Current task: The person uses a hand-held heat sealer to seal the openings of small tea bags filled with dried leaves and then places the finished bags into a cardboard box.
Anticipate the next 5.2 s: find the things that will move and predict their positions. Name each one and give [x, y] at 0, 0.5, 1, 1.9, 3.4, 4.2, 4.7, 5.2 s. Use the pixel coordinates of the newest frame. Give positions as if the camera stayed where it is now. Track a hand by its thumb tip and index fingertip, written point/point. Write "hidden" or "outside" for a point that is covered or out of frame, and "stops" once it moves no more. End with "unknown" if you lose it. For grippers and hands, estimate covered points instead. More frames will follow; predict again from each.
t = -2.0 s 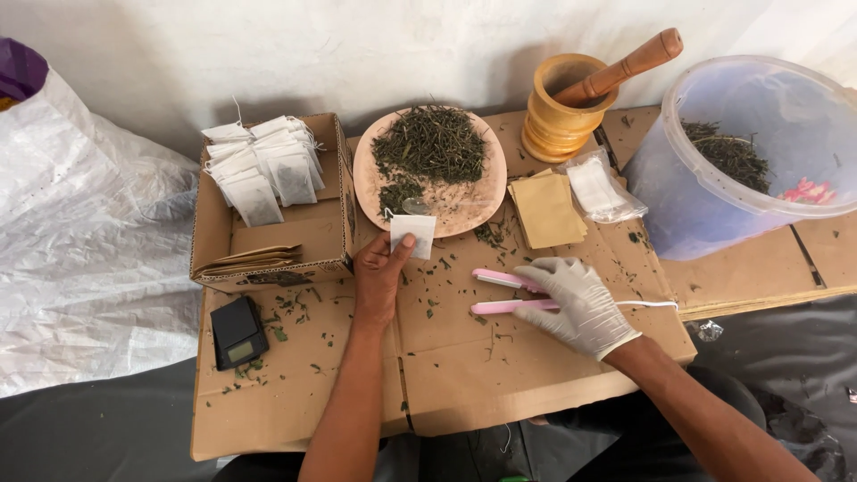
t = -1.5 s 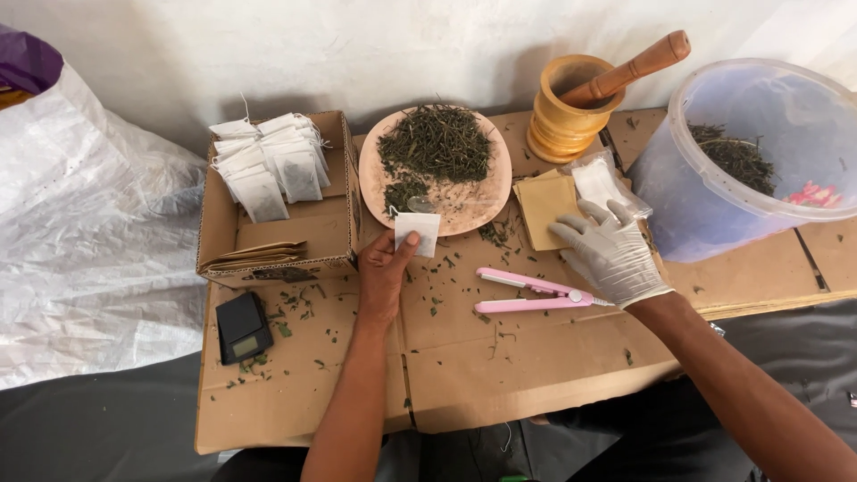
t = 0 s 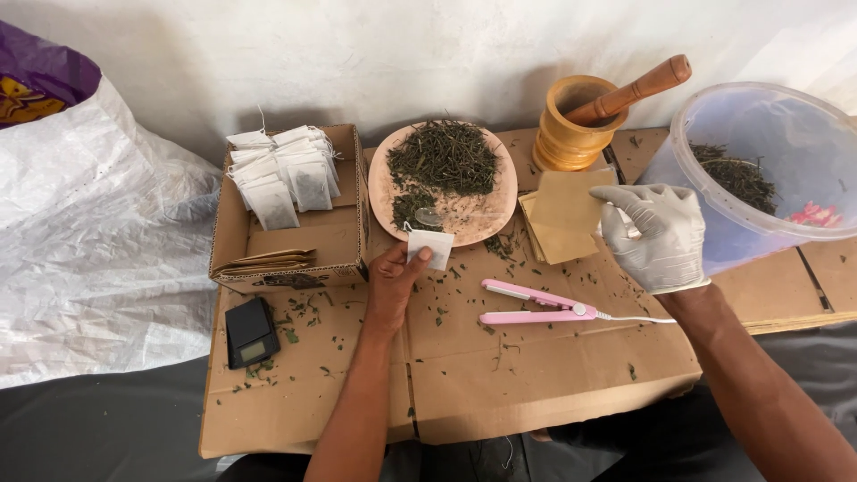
white filled tea bag: [430, 249] [446, 269] [453, 271] [445, 272] [452, 260] [489, 280] [488, 297] [498, 316]
brown kraft paper pouch: [572, 202] [474, 251] [460, 270] [454, 271] [453, 266] [456, 270] [446, 262] [459, 289]
left hand: [428, 253]/[433, 244] [449, 270]/[455, 263] [453, 275]/[456, 265] [453, 271]/[457, 264] [450, 268]/[454, 258] [440, 275]/[453, 279] [447, 277]/[440, 249] [442, 280]/[456, 270]
right hand: [617, 206]/[595, 199] [493, 228]/[480, 227] [469, 230]/[447, 207] [458, 257]/[443, 253] [477, 248]/[454, 251] [475, 252]/[476, 245] [465, 271]/[479, 267] [455, 293]/[478, 288]

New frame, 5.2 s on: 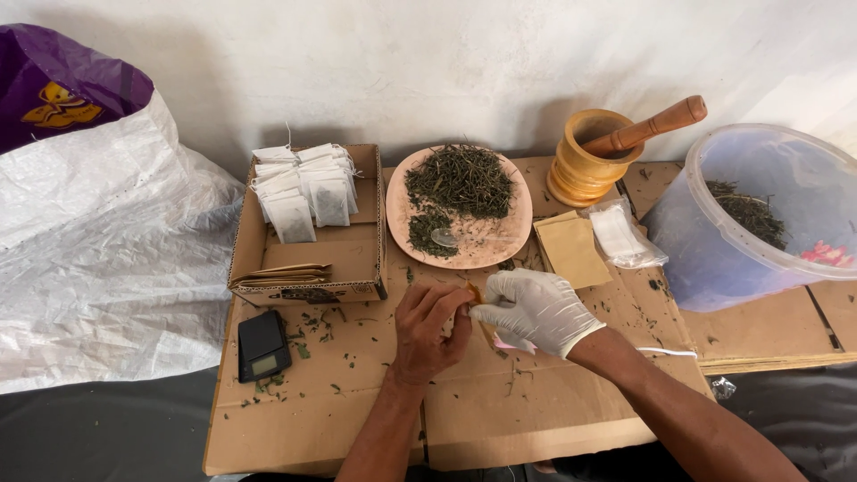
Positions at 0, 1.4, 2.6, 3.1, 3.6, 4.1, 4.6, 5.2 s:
white filled tea bag: [514, 340] hidden hidden [510, 279] [494, 292] [477, 282] [475, 275] [463, 278]
brown kraft paper pouch: [479, 311] [497, 346] [500, 348] [477, 322] [481, 324] [478, 312] [480, 299] [469, 297]
left hand: [463, 301]/[477, 292] [510, 363]/[526, 292] [523, 357]/[533, 293] [506, 338]/[472, 262] [515, 348]/[472, 263] [510, 322]/[456, 254] [507, 300]/[461, 246] [494, 298]/[453, 250]
right hand: [472, 315]/[495, 311] [502, 330]/[516, 333] [489, 338]/[496, 333] [523, 270]/[516, 250] [505, 283]/[497, 272] [482, 286]/[472, 278] [480, 279]/[481, 261] [471, 286]/[469, 278]

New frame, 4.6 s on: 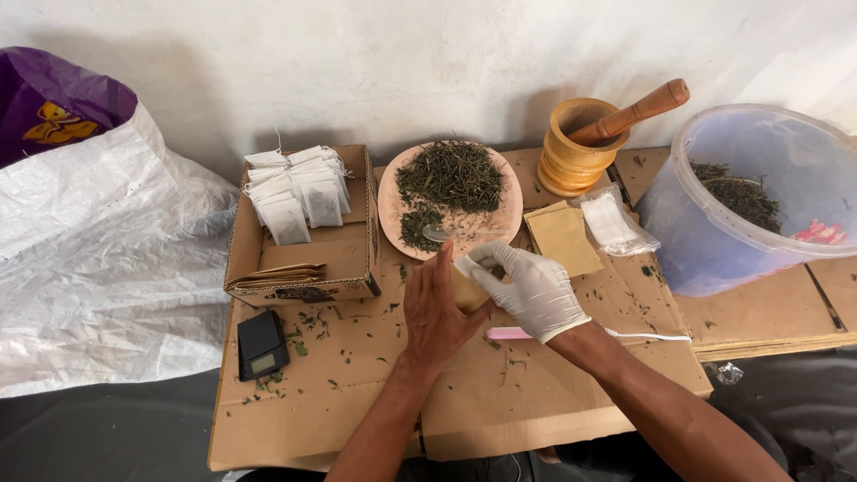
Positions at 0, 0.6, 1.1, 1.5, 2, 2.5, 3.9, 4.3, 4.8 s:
brown kraft paper pouch: [470, 292] [461, 291] [456, 288] [456, 269] [461, 277] [453, 289] [450, 278] [480, 319] [463, 324]
left hand: [499, 293]/[449, 241] [485, 291]/[441, 245] [490, 294]/[444, 248] [468, 297]/[409, 241] [423, 277]/[439, 291] [442, 282]/[453, 286] [445, 284]/[451, 271] [465, 308]/[472, 286] [457, 289]/[459, 284]
right hand: [470, 272]/[471, 255] [464, 280]/[462, 272] [450, 308]/[453, 289] [481, 270]/[478, 256] [485, 280]/[478, 264] [472, 297]/[457, 285] [472, 273]/[481, 274] [505, 302]/[509, 299] [473, 296]/[475, 292]

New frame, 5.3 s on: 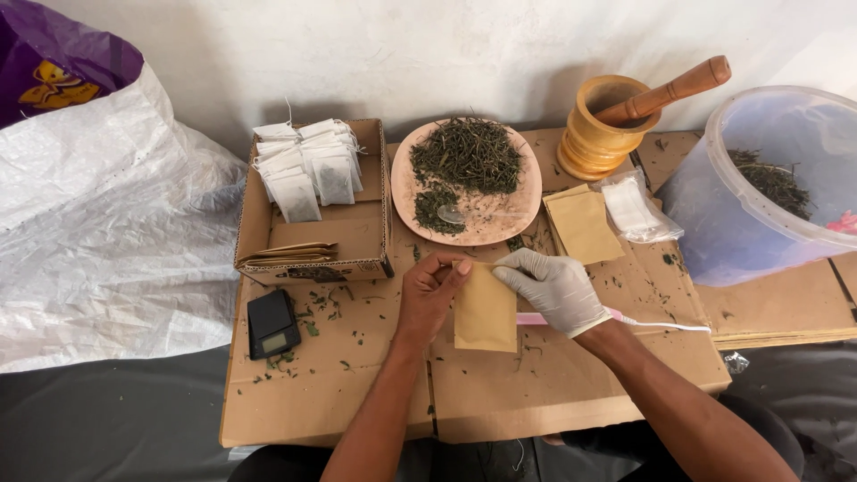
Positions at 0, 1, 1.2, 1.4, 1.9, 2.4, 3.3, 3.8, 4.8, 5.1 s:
brown kraft paper pouch: [486, 307] [483, 304] [490, 287] [480, 274] [479, 273] [489, 279] [487, 283] [485, 284] [475, 293] [477, 290]
pink hand-held heat sealer: [548, 316] [548, 316] [548, 316] [548, 316] [566, 309] [605, 275] [531, 262] [526, 261] [510, 268] [513, 267]
left hand: [463, 264]/[467, 259] [464, 265]/[470, 262] [488, 279]/[487, 264] [474, 269]/[473, 257] [475, 270]/[474, 259] [484, 276]/[485, 270] [484, 282]/[485, 270] [487, 282]/[486, 269] [476, 280]/[471, 254] [476, 277]/[472, 253]
right hand: [493, 270]/[495, 270] [499, 268]/[499, 267] [508, 259]/[507, 257] [536, 264]/[537, 237] [557, 332]/[557, 287] [580, 309]/[588, 252] [513, 288]/[516, 250] [509, 287]/[513, 253] [500, 290]/[497, 251] [499, 289]/[494, 259]

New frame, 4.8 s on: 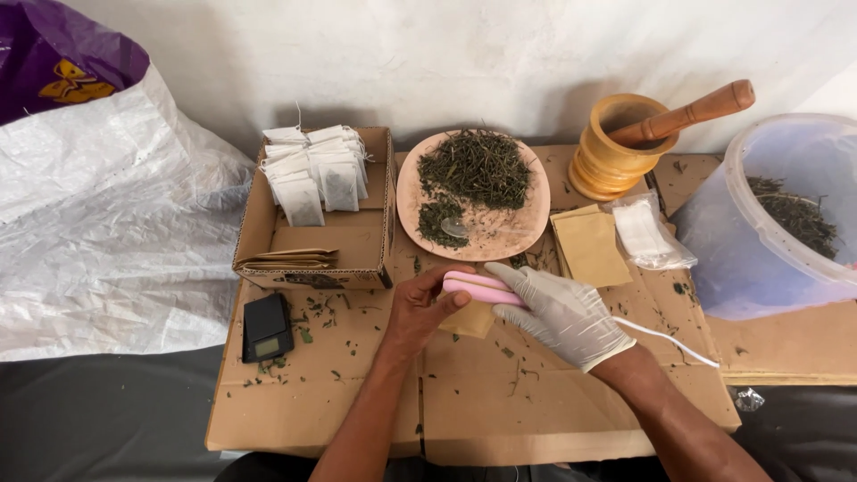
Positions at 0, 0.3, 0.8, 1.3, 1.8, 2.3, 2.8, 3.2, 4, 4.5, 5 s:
brown kraft paper pouch: [470, 309] [472, 307] [480, 294] [480, 297] stops
pink hand-held heat sealer: [495, 292] [497, 289] [515, 271] [514, 272] stops
left hand: [471, 296]/[469, 269] [472, 293]/[470, 268] [479, 298]/[477, 264] [483, 305]/[482, 299] [491, 303]/[489, 303] [490, 302]/[490, 301] [480, 296]/[481, 309] [479, 295]/[476, 316] [476, 292]/[473, 314] [487, 299]/[486, 305] [492, 301]/[493, 302]
right hand: [495, 309]/[494, 268] [495, 307]/[492, 276] [515, 287]/[514, 253] [517, 287]/[516, 257] [513, 295]/[510, 263] [510, 297]/[507, 264] stops

